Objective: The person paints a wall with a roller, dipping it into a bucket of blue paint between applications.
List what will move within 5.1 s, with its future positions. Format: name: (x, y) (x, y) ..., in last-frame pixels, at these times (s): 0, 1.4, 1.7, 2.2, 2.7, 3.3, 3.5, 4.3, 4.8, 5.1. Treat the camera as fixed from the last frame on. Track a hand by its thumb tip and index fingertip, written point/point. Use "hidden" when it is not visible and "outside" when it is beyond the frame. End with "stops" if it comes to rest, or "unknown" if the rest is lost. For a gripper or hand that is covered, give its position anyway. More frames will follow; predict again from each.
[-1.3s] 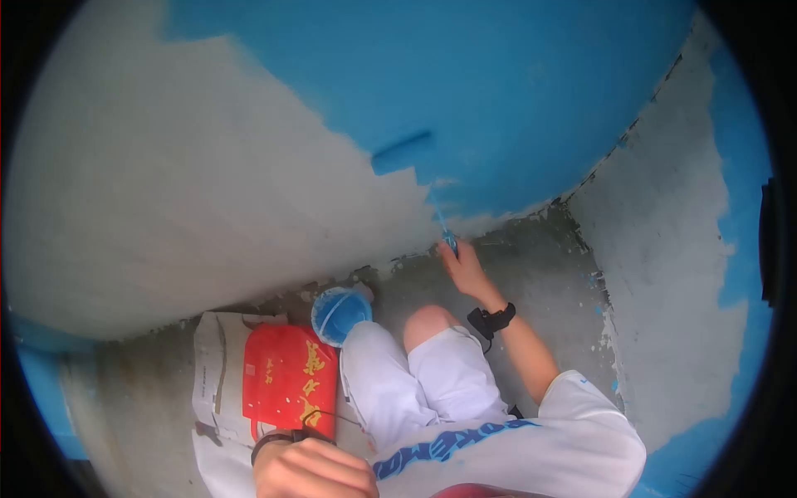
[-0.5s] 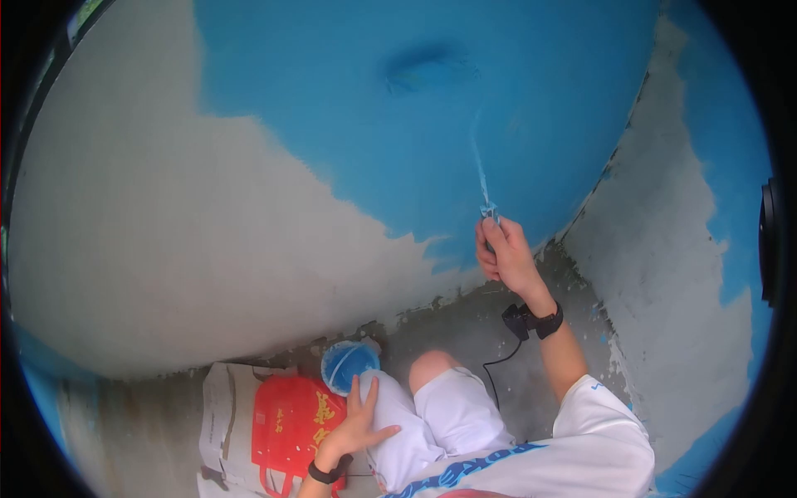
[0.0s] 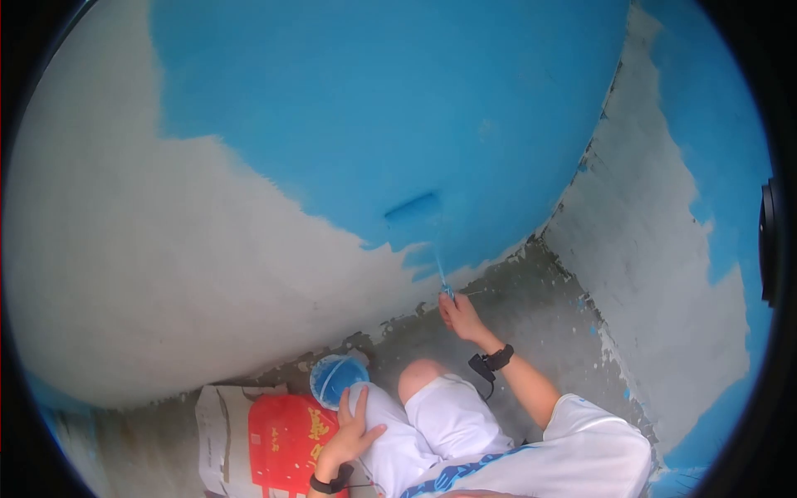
small blue paint roller: (437, 243) (459, 226) (456, 264) (430, 229) (438, 293) (464, 235) (453, 273) (443, 285) (467, 230) (459, 264)
right hand: (444, 293)/(450, 310) (462, 281)/(466, 301) (469, 309)/(474, 328) (450, 283)/(455, 303) (450, 328)/(457, 339) (471, 285)/(474, 305) (457, 310)/(461, 327) (449, 321)/(454, 332) (478, 280)/(480, 302) (461, 301)/(464, 319)

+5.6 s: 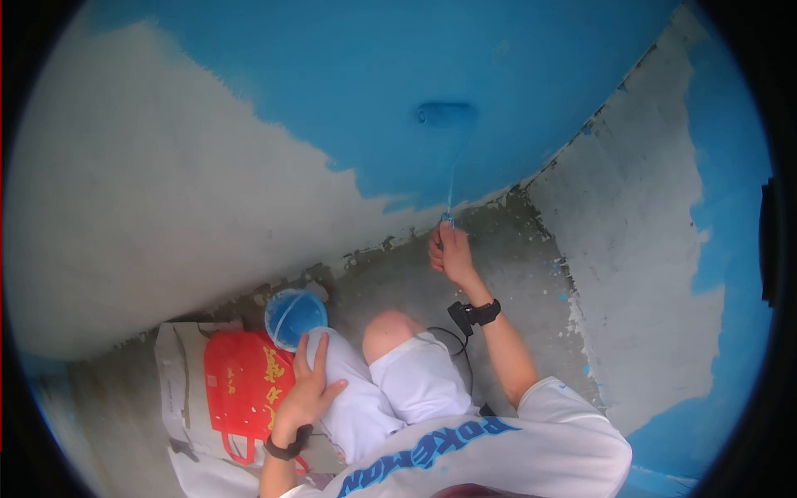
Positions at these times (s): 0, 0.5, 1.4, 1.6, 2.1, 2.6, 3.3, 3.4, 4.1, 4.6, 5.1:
small blue paint roller: (452, 168) (436, 216) (227, 8) (251, 48) (366, 193) (304, 152) (406, 235) (386, 266) (336, 326) (327, 329) (334, 330)
small bucket of blue paint: (296, 319) (296, 319) (296, 319) (296, 319) (296, 319) (296, 319) (298, 322) (300, 322) (315, 327) stops
right hand: (445, 219)/(441, 244) (440, 257)/(441, 277) (277, 104)/(303, 155) (293, 140)/(312, 168) (393, 247)/(399, 251) (354, 210)/(365, 214) (434, 276)/(444, 284) (425, 297)/(436, 307) (366, 328)/(386, 332) (345, 330)/(364, 338) (351, 327)/(368, 334)

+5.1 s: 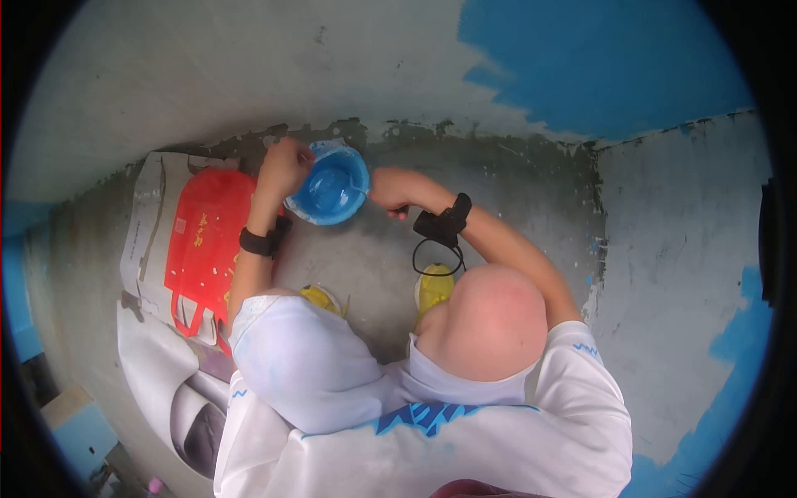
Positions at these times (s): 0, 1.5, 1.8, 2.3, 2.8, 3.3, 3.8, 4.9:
small blue paint roller: (349, 188) (344, 187) (344, 186) (362, 196) (359, 199) (361, 197) (362, 185) (541, 120)
left hand: (308, 164)/(311, 156) (288, 155)/(288, 152) (286, 158)/(287, 153) (281, 162)/(281, 157) (281, 162)/(282, 157) (282, 163)/(284, 159) (273, 159)/(272, 152) (311, 278)/(288, 210)
right hand: (371, 191)/(390, 209) (374, 201)/(388, 204) (372, 202)/(383, 201) (408, 234)/(411, 229) (439, 257)/(444, 254) (429, 226)/(434, 223) (458, 212)/(463, 208) (529, 193)/(529, 204)

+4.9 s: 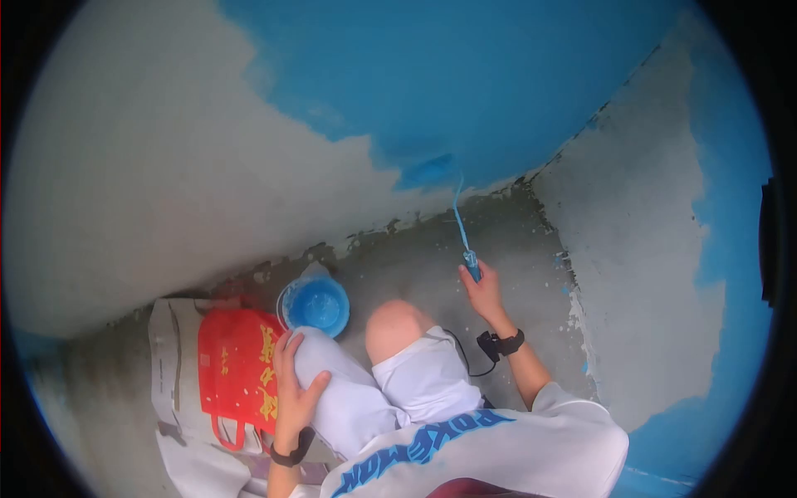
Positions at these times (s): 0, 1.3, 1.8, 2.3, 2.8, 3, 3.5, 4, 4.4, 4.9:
small blue paint roller: (456, 208) (538, 116) (534, 115) (555, 103) (502, 155) (460, 148) (317, 28) hidden outside (358, 142)
left hand: (332, 376)/(304, 339) (327, 360)/(303, 325) (326, 360)/(303, 324) (325, 363)/(301, 328) (342, 392)/(285, 347) (341, 385)/(283, 348) (346, 387)/(288, 346) (339, 392)/(282, 351) stops
right hand: (463, 267)/(468, 273) (527, 173)/(518, 193) (525, 171)/(517, 191) (541, 164)/(536, 177) (512, 210)/(523, 211) (473, 213)/(486, 212) (356, 145)/(370, 149) outside (295, 84)/(306, 111) (386, 211)/(390, 222)

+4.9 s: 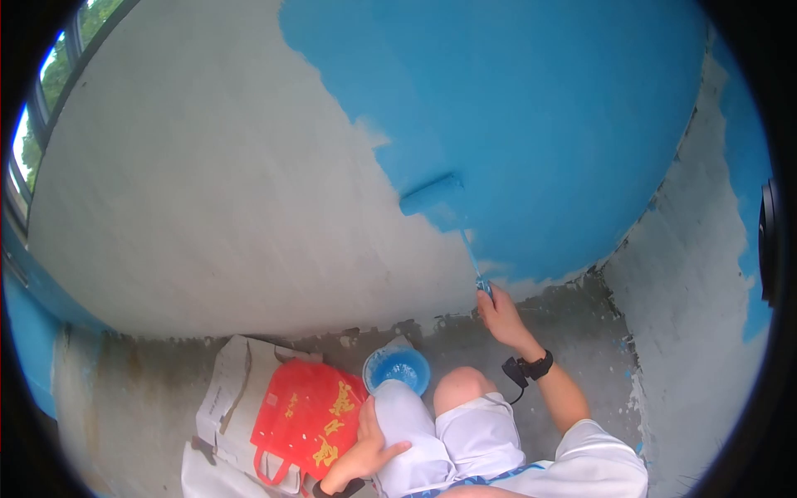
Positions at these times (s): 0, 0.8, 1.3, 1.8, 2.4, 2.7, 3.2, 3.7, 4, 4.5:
small blue paint roller: (462, 235) (374, 52) (421, 189) (406, 153) (430, 204) (439, 222) (387, 168) (468, 272) (468, 268) (456, 225)
right hand: (480, 293)/(482, 302) (409, 133)/(421, 167) (452, 258)/(455, 272) (433, 227)/(436, 245) (450, 266)/(454, 272) (461, 281)/(465, 286) (421, 236)/(428, 244) (482, 315)/(485, 320) (477, 317)/(479, 328) (472, 275)/(475, 282)

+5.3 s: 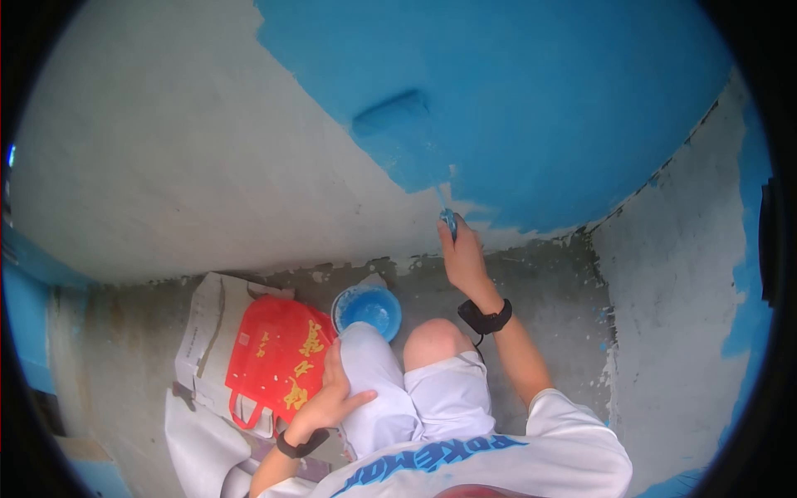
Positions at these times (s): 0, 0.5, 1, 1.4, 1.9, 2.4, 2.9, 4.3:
small blue paint roller: (430, 162) (443, 221) (479, 199) (473, 196) (447, 204) (446, 210) (419, 200) (387, 199)
right hand: (443, 222)/(448, 227) (449, 267)/(452, 271) (479, 255)/(478, 267) (472, 246)/(470, 254) (462, 258)/(465, 272) (462, 263)/(466, 275) (446, 255)/(451, 267) (428, 248)/(443, 262)

